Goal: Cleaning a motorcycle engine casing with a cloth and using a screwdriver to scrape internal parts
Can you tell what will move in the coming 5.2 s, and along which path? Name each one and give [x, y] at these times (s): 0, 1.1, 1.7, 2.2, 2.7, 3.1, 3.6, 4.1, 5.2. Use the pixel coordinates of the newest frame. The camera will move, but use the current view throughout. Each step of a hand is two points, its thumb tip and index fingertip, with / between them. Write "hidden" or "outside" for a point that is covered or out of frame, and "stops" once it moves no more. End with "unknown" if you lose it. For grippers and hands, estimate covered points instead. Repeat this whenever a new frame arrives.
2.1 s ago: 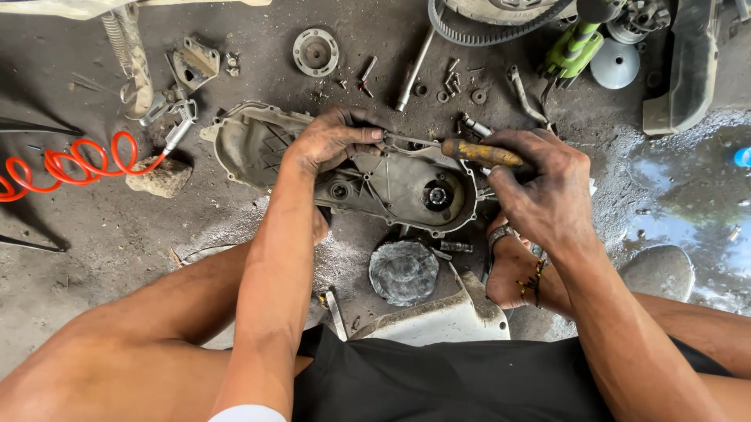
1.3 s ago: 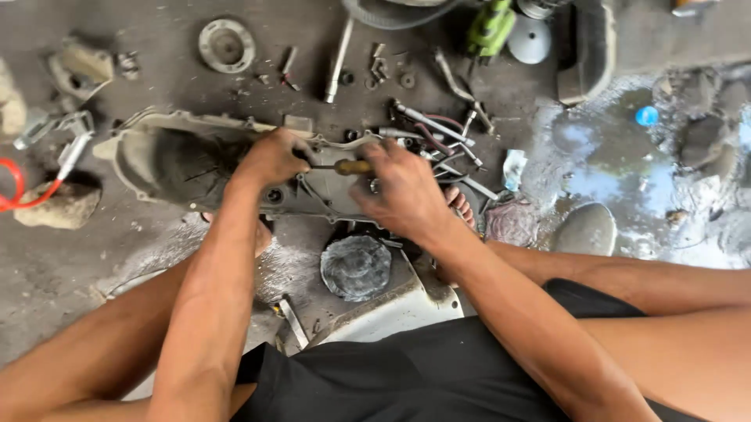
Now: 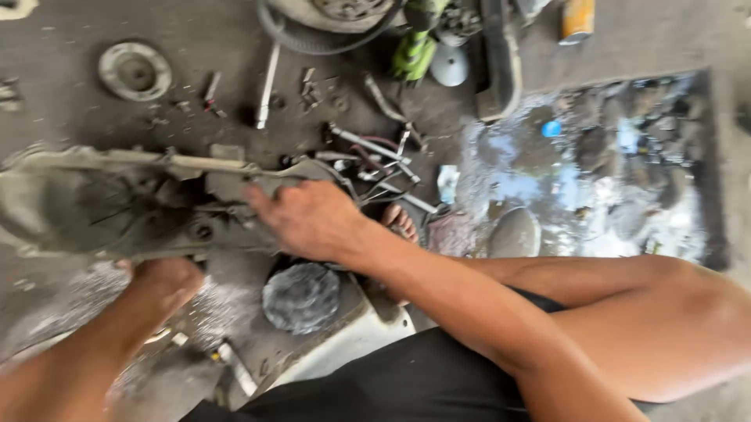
grey metal engine casing cover: [170, 205] [180, 208] [182, 211] [187, 205] [186, 211] [183, 212] [187, 205] [187, 211] [180, 223]
left hand: [146, 311]/[150, 301] [236, 223]/[242, 193] [252, 218]/[245, 192] [246, 214]/[242, 212] [226, 210]/[221, 208] [236, 205]/[229, 222] [234, 222]/[235, 207] [231, 219]/[226, 219] [238, 215]/[252, 204]
right hand: [259, 223]/[250, 188] [263, 208]/[275, 213] [255, 203]/[280, 202] [238, 203]/[241, 192] [231, 217]/[250, 217] [231, 211]/[249, 210] [245, 208]/[270, 212] [247, 204]/[261, 205] [268, 233]/[258, 230]

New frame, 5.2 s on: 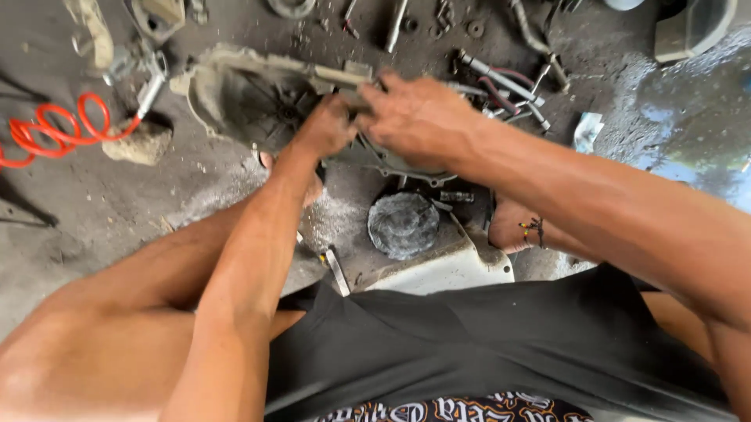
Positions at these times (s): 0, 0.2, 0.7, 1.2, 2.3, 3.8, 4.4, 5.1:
grey metal engine casing cover: [317, 117] [312, 115] [323, 137] [317, 121] [322, 113] stops
left hand: [365, 119]/[380, 110] [375, 126]/[365, 108] [372, 134]/[376, 122] [373, 133]/[371, 119] [366, 121]/[368, 115] [388, 111]/[378, 97] [392, 115]/[387, 95] [390, 110]/[387, 98]
right hand: [394, 132]/[384, 130] [385, 107]/[381, 101] [389, 136]/[393, 100] [383, 115]/[411, 113] [370, 119]/[370, 101] [426, 95]/[392, 76] [398, 94]/[427, 87] [392, 90]/[440, 82]

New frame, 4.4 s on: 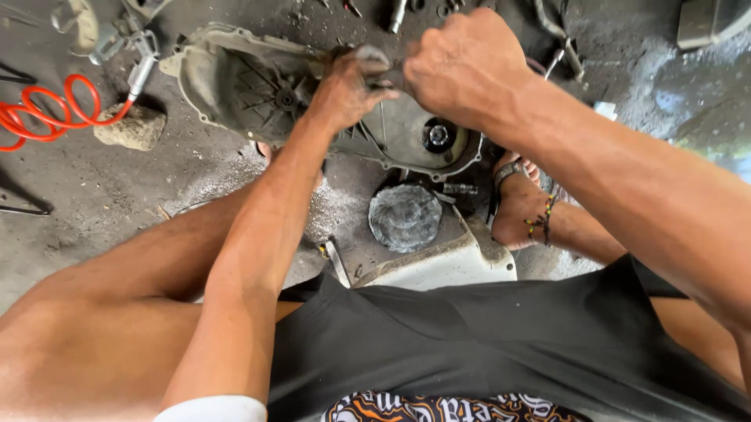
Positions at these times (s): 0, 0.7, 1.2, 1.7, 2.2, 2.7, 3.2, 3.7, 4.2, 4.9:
yellow-handled screwdriver: hidden hidden hidden hidden hidden [382, 74] [389, 74] [357, 67] [348, 67] [345, 68]
left hand: [397, 99]/[392, 77] [395, 94]/[392, 81] [392, 95]/[395, 81] [392, 93]/[393, 78] [387, 97]/[390, 80] [382, 91]/[379, 90] [386, 94]/[389, 87] [359, 93]/[359, 63] [351, 97]/[352, 74] [359, 97]/[345, 64]
right hand: [404, 77]/[436, 70] [398, 73]/[450, 65] [411, 71]/[420, 46] [408, 73]/[421, 54] [377, 73]/[442, 73] [402, 75]/[392, 56] [400, 56]/[416, 49] [374, 67]/[369, 31] [383, 81]/[351, 37] [371, 65]/[365, 67]

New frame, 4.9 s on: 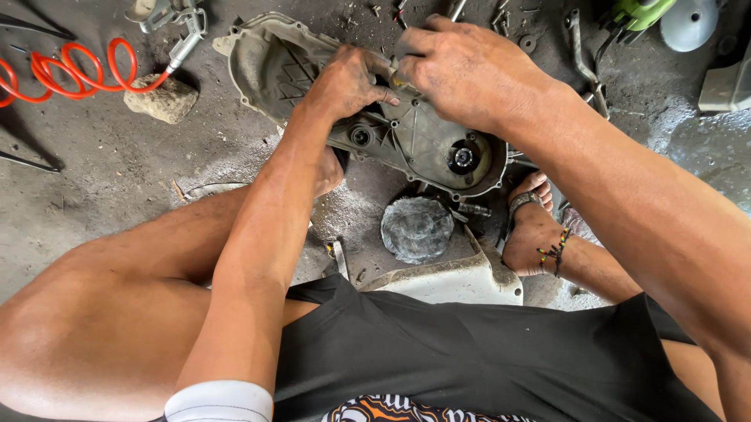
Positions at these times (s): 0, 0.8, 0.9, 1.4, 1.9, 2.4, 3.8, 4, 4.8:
yellow-handled screwdriver: [399, 79] [392, 84] [391, 85] [390, 92] [392, 88] [394, 84] [518, 125] hidden hidden
left hand: [398, 107]/[389, 75] [396, 112]/[393, 88] [404, 115]/[404, 99] [391, 111]/[398, 98] [393, 116]/[393, 81] [389, 108]/[383, 75] [441, 125]/[466, 91] [482, 137]/[490, 132] [490, 146]/[497, 143]
right hand: [425, 80]/[417, 81] [374, 97]/[439, 85] [393, 110]/[401, 35] [428, 92]/[409, 75] [377, 95]/[434, 78] [385, 110]/[414, 59] [535, 153]/[546, 133] [528, 156]/[529, 147] [513, 162]/[532, 160]

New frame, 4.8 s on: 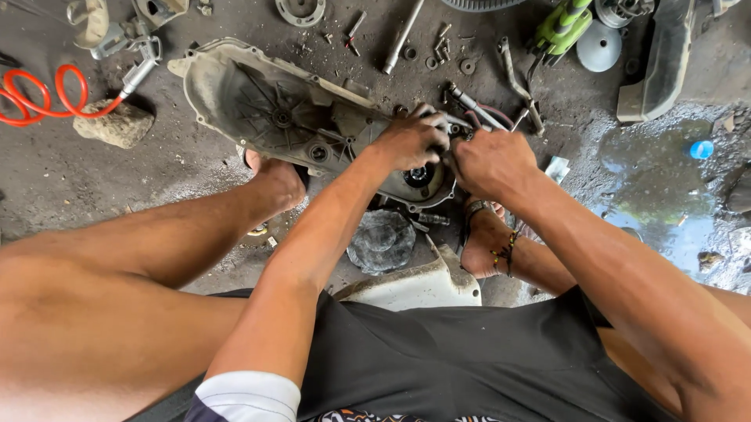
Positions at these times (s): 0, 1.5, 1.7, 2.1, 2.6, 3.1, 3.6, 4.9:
left hand: [438, 160]/[444, 157] [443, 159]/[444, 146] [442, 167]/[446, 140] [440, 167]/[444, 150] [444, 161]/[447, 141] [442, 162]/[445, 145] [440, 166]/[442, 154] [441, 157]/[438, 153]
right hand: [457, 172]/[474, 170] [471, 161]/[449, 144] [461, 166]/[465, 140] [448, 155]/[462, 140] [461, 190]/[451, 146] [464, 170]/[455, 161] [471, 178]/[474, 163] [449, 149]/[466, 148]

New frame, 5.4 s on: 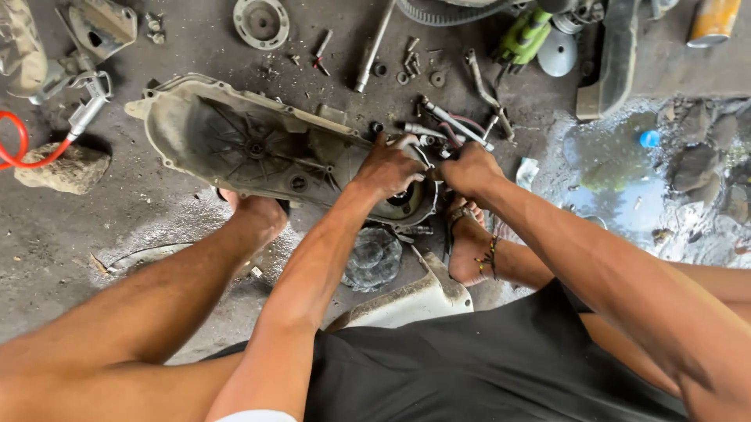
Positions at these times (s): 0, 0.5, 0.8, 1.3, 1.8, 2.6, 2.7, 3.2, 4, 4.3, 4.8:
grey metal engine casing cover: [287, 150] [293, 152] [291, 151] [353, 169] [354, 169] [353, 169] [351, 170] [356, 177] [357, 175] [354, 171] [345, 173]
left hand: [421, 180]/[421, 178] [410, 214]/[415, 205] [409, 216]/[415, 214] [404, 220]/[404, 215] [395, 223]/[394, 219] [396, 232]/[408, 219] [397, 227]/[400, 219] [413, 223]/[416, 216] [408, 226]/[414, 219] [403, 222]/[414, 214] [391, 232]/[413, 213]
right hand: [436, 174]/[447, 175] [468, 243]/[464, 233] [463, 244]/[460, 237] [442, 235]/[443, 240] [456, 235]/[446, 233] [431, 240]/[431, 260] [498, 201]/[490, 212] [460, 250]/[461, 264] [451, 245]/[446, 265] [466, 246]/[463, 258] [460, 249]/[463, 248]

